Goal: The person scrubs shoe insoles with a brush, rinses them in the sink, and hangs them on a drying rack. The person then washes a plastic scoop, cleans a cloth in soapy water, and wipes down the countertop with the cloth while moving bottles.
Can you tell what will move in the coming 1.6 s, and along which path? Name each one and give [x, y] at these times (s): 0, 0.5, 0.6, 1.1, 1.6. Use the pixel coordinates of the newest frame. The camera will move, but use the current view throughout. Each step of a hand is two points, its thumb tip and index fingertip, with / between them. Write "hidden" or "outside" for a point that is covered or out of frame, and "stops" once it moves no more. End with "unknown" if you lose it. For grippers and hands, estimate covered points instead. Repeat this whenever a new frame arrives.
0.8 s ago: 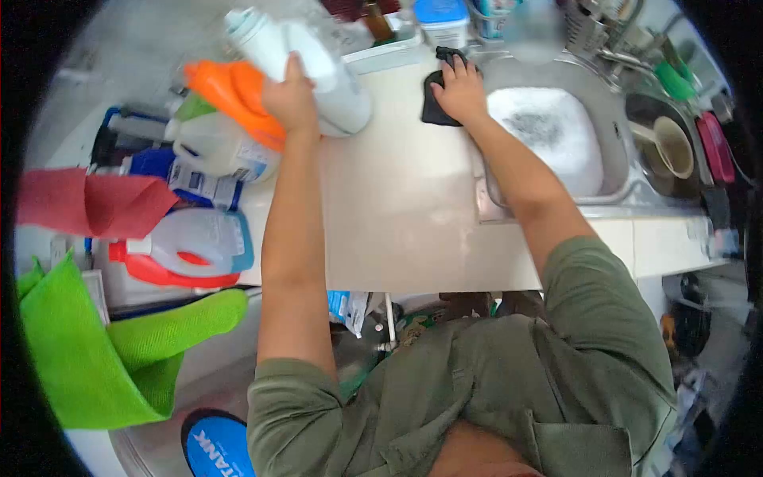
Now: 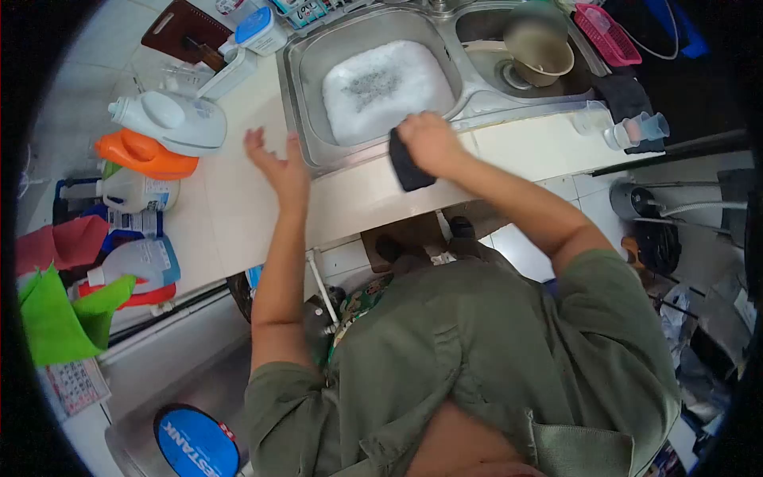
black cloth: [409, 162] [426, 60] [408, 62] [366, 51] [349, 35]
left hand: [294, 134]/[256, 131] [404, 77]/[387, 75] [386, 54]/[382, 62] [372, 16]/[351, 23] outside
right hand: [412, 141]/[408, 136] [416, 45]/[420, 42] [389, 34]/[389, 26] outside [344, 46]/[349, 31]

